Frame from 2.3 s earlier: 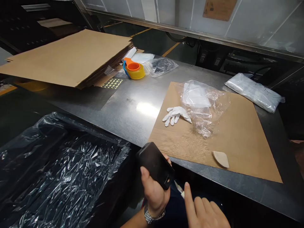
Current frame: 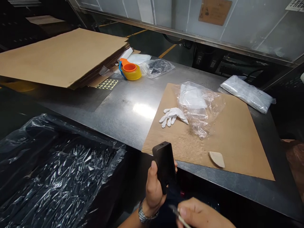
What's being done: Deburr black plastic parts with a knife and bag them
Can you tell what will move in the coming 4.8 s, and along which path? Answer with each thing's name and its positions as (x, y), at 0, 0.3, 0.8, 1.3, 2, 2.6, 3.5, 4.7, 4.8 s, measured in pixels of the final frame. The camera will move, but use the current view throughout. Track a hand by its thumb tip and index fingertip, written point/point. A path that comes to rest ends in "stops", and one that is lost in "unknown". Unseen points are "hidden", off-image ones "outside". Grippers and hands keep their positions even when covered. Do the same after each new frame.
black plastic housing: (165, 167) (170, 166) (189, 176) (190, 187) (193, 192) (187, 182) (180, 178) (183, 194) (183, 194)
utility knife: (183, 220) (217, 174) (197, 190) (205, 175) (215, 175) (207, 191) (215, 209) (205, 185) (205, 185)
left hand: (154, 157)/(173, 162) (166, 155)/(178, 157) (186, 162)/(192, 173) (189, 169)/(200, 183) (190, 174)/(200, 189) (186, 167)/(199, 181) (176, 157)/(193, 166) (182, 168)/(182, 159) (182, 169)/(183, 159)
right hand: (180, 209)/outside (211, 168)/(206, 171) (182, 198)/(190, 198) (191, 180)/(194, 176) (202, 168)/(197, 166) (200, 209)/(202, 164) (201, 218)/(194, 183) (203, 189)/(201, 178) (204, 188)/(202, 176)

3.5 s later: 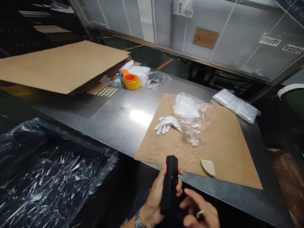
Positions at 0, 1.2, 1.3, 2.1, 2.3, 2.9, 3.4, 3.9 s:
black plastic housing: (170, 186) (173, 201) (173, 201) (173, 202) (173, 202) (173, 202) (174, 202) (171, 194)
utility knife: (200, 215) (194, 193) (194, 192) (195, 191) (195, 190) (198, 187) (206, 173) (218, 151)
left hand: (167, 164)/(183, 173) (172, 176)/(174, 167) (173, 176)/(174, 167) (173, 176)/(176, 168) (173, 177)/(176, 168) (173, 178)/(176, 169) (174, 179)/(176, 169) (172, 172)/(177, 166)
right hand: (188, 224)/(183, 190) (192, 197)/(190, 185) (192, 195)/(191, 183) (194, 194)/(192, 182) (194, 195)/(191, 182) (193, 189)/(191, 182) (196, 167)/(200, 178) (216, 151)/(217, 151)

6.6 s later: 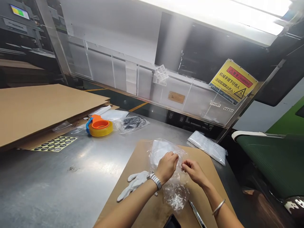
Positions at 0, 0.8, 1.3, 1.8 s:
black plastic housing: (172, 224) (172, 224) outside hidden
small clear plastic bag: (178, 166) (166, 196) (156, 227) outside
left hand: (178, 159)/(179, 161) (161, 199)/(165, 192) outside outside
right hand: (180, 163)/(181, 168) (170, 203)/(174, 211) outside unknown

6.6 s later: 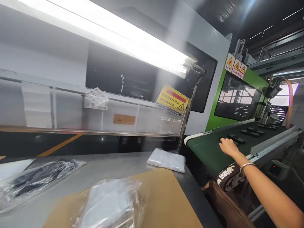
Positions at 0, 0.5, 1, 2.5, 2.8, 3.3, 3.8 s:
black plastic housing: (223, 142) (216, 144) hidden hidden hidden hidden hidden
right hand: (223, 137)/(218, 140) (217, 139)/(215, 141) outside unknown

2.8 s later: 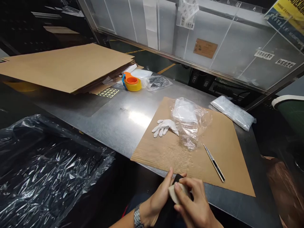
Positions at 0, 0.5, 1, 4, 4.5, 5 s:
black plastic housing: (172, 201) (171, 194) (164, 185) (151, 178) (148, 178) (151, 179)
beige wedge-shaped pad: (177, 193) (178, 200) (180, 207) (199, 162) stops
left hand: (172, 168)/(189, 175) (174, 165)/(184, 169) (160, 159)/(171, 164) (134, 165)/(146, 152) (130, 169)/(142, 152) (138, 165)/(146, 154)

